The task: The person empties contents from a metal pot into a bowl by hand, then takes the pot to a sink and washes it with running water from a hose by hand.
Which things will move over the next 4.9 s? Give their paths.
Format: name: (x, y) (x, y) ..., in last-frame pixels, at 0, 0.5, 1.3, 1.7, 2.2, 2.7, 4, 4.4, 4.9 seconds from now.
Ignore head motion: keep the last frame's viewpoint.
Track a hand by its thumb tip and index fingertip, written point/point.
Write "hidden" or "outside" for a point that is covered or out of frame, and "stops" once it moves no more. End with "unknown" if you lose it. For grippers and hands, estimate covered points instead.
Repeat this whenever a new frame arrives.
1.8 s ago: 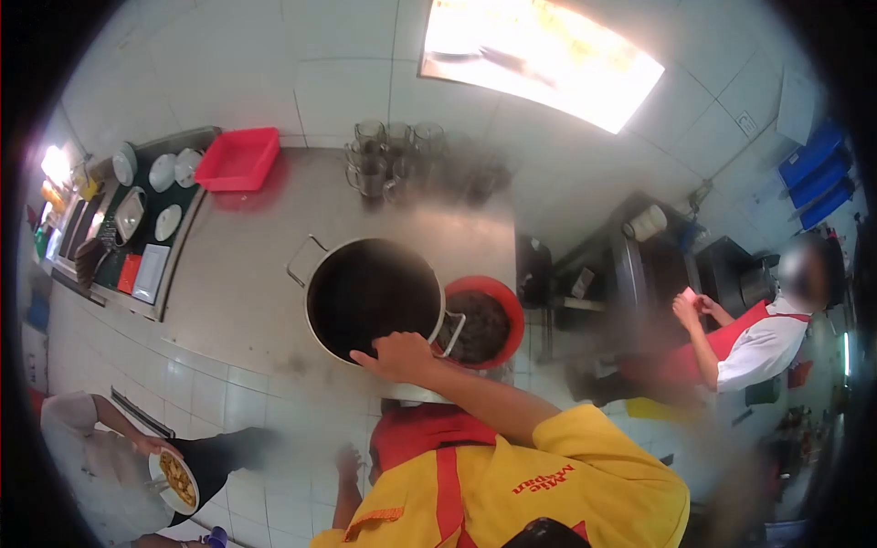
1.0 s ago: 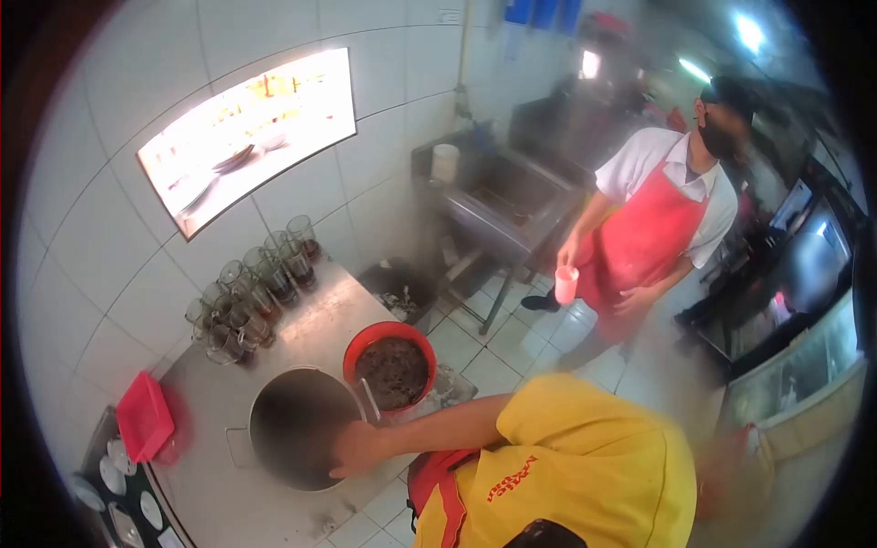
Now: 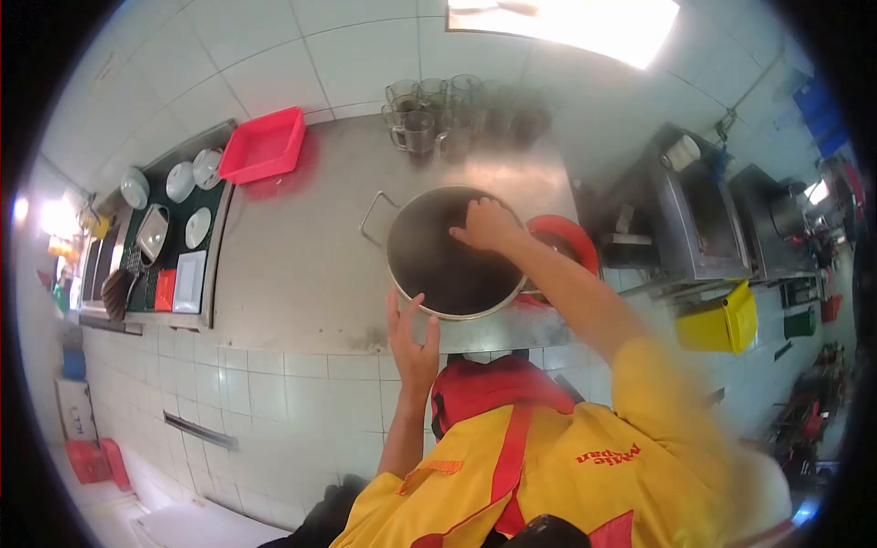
large metal pot with two handles: (456, 252) (459, 257) (455, 259) (458, 258) (464, 257) (466, 258) (461, 221) stops
clump of dark wet leaves: hidden hidden hidden hidden hidden hidden (465, 207) (467, 211) (495, 192)
left hand: (431, 320)/(422, 300) (445, 337)/(417, 307) (459, 328)/(435, 316) (464, 326)/(438, 316) (466, 324)/(440, 313) (470, 324)/(443, 313) (395, 334)/(366, 324) (368, 351)/(346, 350) (390, 358)/(368, 361)
right hand: (453, 233)/(478, 209) (453, 262)/(447, 223) (444, 276)/(431, 247) (448, 281)/(442, 248) (460, 293)/(475, 270) (465, 309)/(471, 289) (439, 188)/(439, 204) (458, 172)/(444, 184) (490, 154)/(478, 169)

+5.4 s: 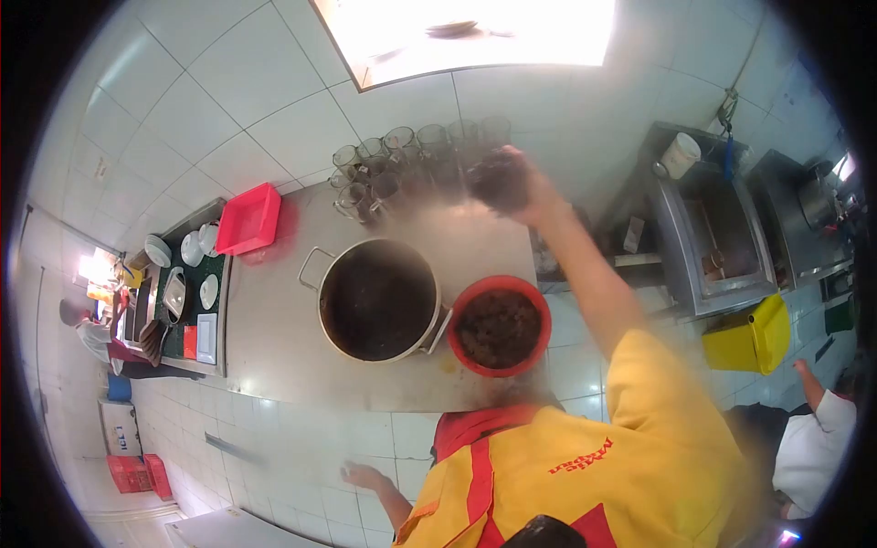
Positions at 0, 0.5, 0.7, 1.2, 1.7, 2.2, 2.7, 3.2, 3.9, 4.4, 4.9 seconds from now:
large metal pot with two handles: (380, 300) (380, 300) (380, 300) (379, 301) (375, 303) (376, 304) (374, 305) (399, 301) (310, 318) (613, 368) (703, 391)
left hand: (345, 462)/(341, 466) (342, 469)/(338, 472) (336, 458)/(331, 460) (334, 334)/(321, 323) (331, 344)/(315, 329) (330, 342)/(316, 330) (324, 339)/(311, 326) (299, 285)/(309, 276) (213, 334)/(223, 296) (526, 384)/(540, 313) (755, 368)/(754, 363)
right hand: (505, 150)/(488, 160) (609, 198)/(593, 215) (601, 178)/(578, 187) (368, 302)/(376, 285) (385, 333)/(382, 329) (375, 324)/(386, 306) (373, 342)/(399, 330) (381, 347)/(400, 320) (372, 351)/(370, 306) (648, 422)/(666, 373) (687, 405)/(702, 378)

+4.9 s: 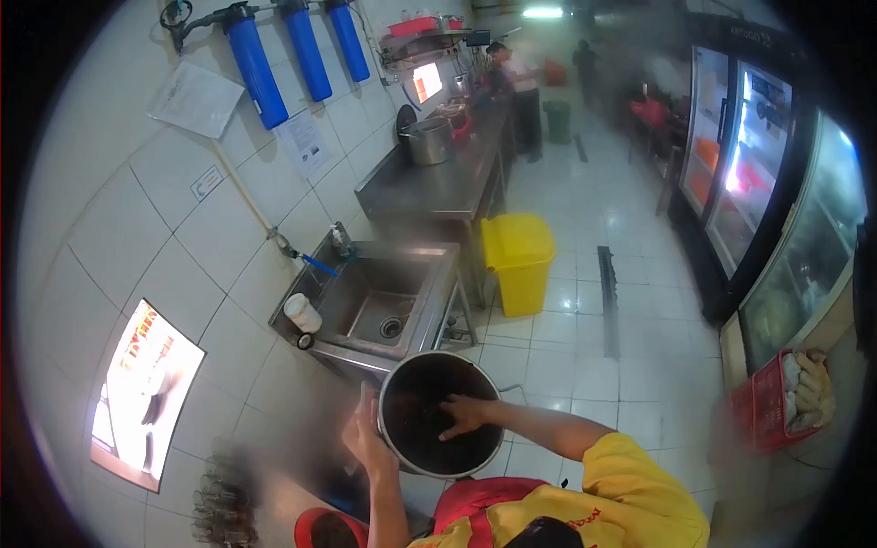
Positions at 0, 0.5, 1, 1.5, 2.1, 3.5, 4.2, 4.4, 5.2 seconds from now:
large metal pot with two handles: (440, 414) (357, 379) (294, 354) (290, 350) (286, 423) (288, 372) stops
left hand: (356, 408)/(367, 398) (303, 371)/(313, 361) (256, 357)/(264, 350) (248, 358)/(254, 355) (262, 446)/(263, 441) (251, 393)/(254, 390) stops
right hand: (441, 438)/(438, 405) (366, 421)/(375, 404) (309, 403)/(325, 405) (302, 405)/(314, 414) (273, 418)/(289, 433) (302, 414)/(312, 410) stops

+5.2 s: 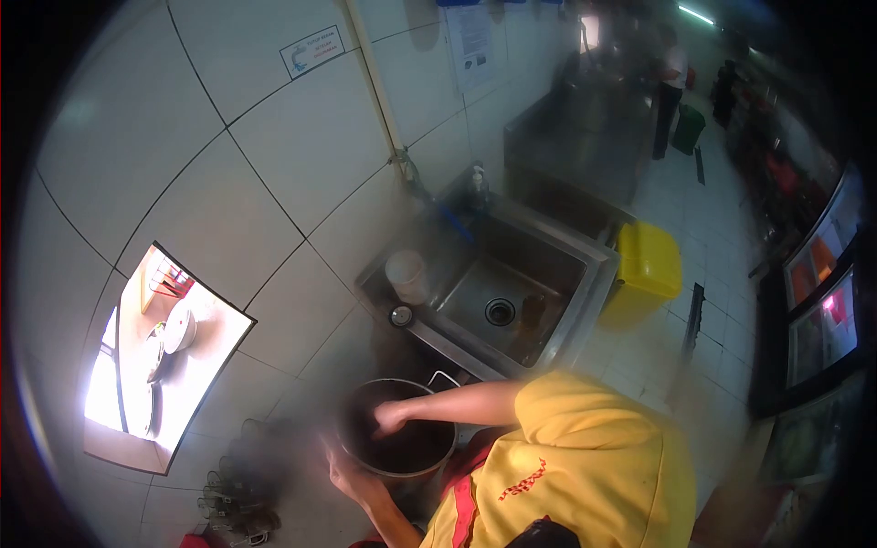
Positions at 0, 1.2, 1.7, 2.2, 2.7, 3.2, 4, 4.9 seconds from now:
left hand: (331, 449)/(331, 432) (329, 447)/(346, 447) (330, 440)/(347, 443) (321, 436)/(341, 442) (329, 436)/(347, 438) (330, 438)/(347, 442) (327, 439)/(348, 450) (316, 440)/(338, 446)
right hand: (374, 439)/(380, 425) (378, 439)/(371, 415) (376, 438)/(361, 407) (383, 437)/(380, 408) (388, 447)/(380, 409) (383, 442)/(378, 405) (380, 456)/(381, 445) (365, 447)/(363, 462)

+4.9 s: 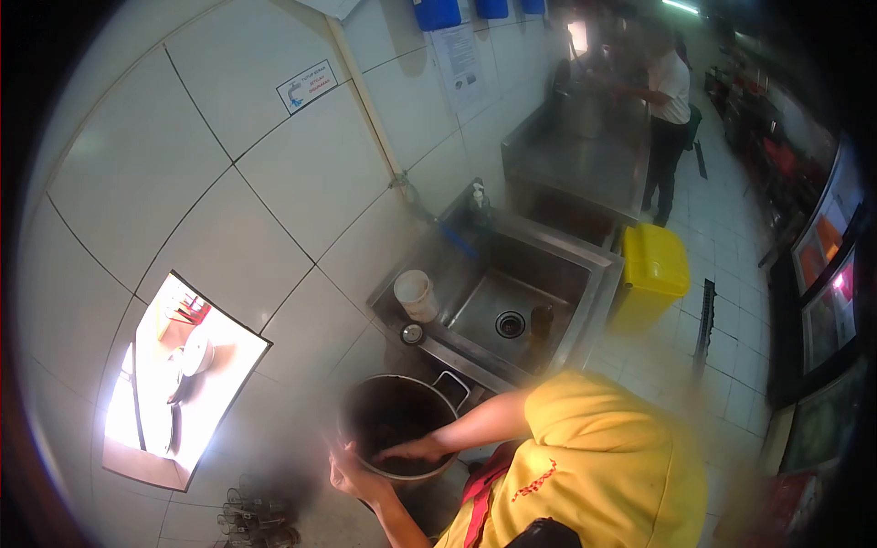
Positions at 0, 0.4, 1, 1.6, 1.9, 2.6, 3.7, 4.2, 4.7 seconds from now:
large metal pot with two handles: (400, 427) (401, 432) (400, 445) (399, 445) (399, 445) (402, 448) (404, 456) stops
left hand: (330, 450)/(351, 456) (330, 457)/(347, 460) (339, 468)/(353, 470) (339, 474)/(353, 470) (340, 471)/(354, 470) (346, 471)/(359, 473) (347, 480)/(361, 483) stops
right hand: (379, 458)/(377, 473) (374, 443)/(377, 459) (378, 431)/(379, 448) (371, 437)/(375, 453) (373, 437)/(376, 452) (376, 435)/(377, 454) (375, 443)/(380, 458) stops

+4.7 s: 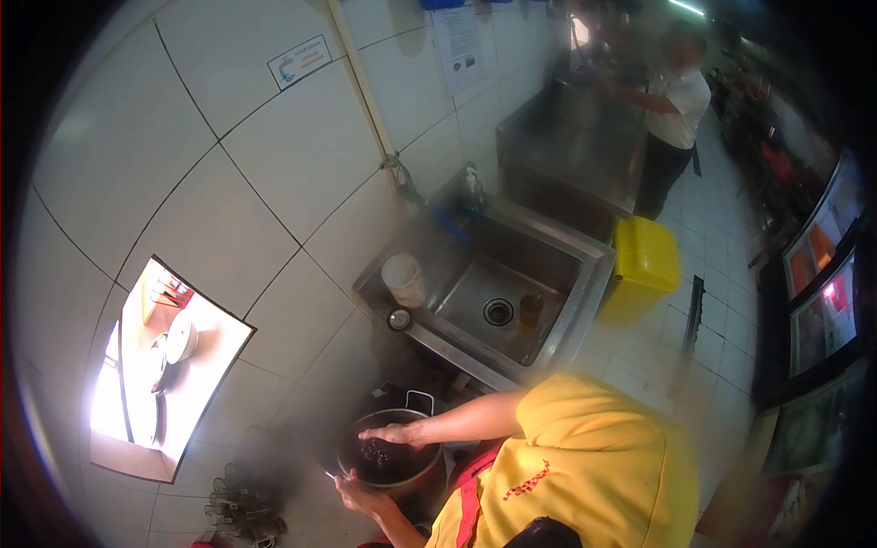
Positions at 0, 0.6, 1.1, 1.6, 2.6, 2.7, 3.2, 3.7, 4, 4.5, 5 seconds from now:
large metal pot with two handles: (392, 452) (393, 455) (382, 467) (381, 480) (402, 444) (407, 443) (393, 439) (371, 447) (368, 448) (367, 454) (382, 470)
clump of dark wet leaves: (375, 452) (376, 454) (349, 440) hidden hidden hidden hidden hidden hidden hidden hidden
left hand: (335, 477)/(347, 477) (336, 481)/(348, 475) (349, 498)/(364, 498) (353, 512)/(368, 510) (335, 477)/(358, 492) (339, 473)/(361, 489) (327, 469)/(350, 485) (335, 473)/(356, 477) (334, 470)/(356, 475) (324, 482)/(347, 490) (349, 507)/(365, 509)
right hand: (361, 435)/(366, 449) (361, 437)/(366, 450) (335, 421)/(341, 436) (332, 429)/(346, 407) (403, 474)/(392, 462) (382, 473)/(377, 464) (409, 469)/(404, 460) (387, 452)/(382, 429) (380, 469)/(377, 457) (366, 480)/(371, 488) (348, 444)/(351, 459)

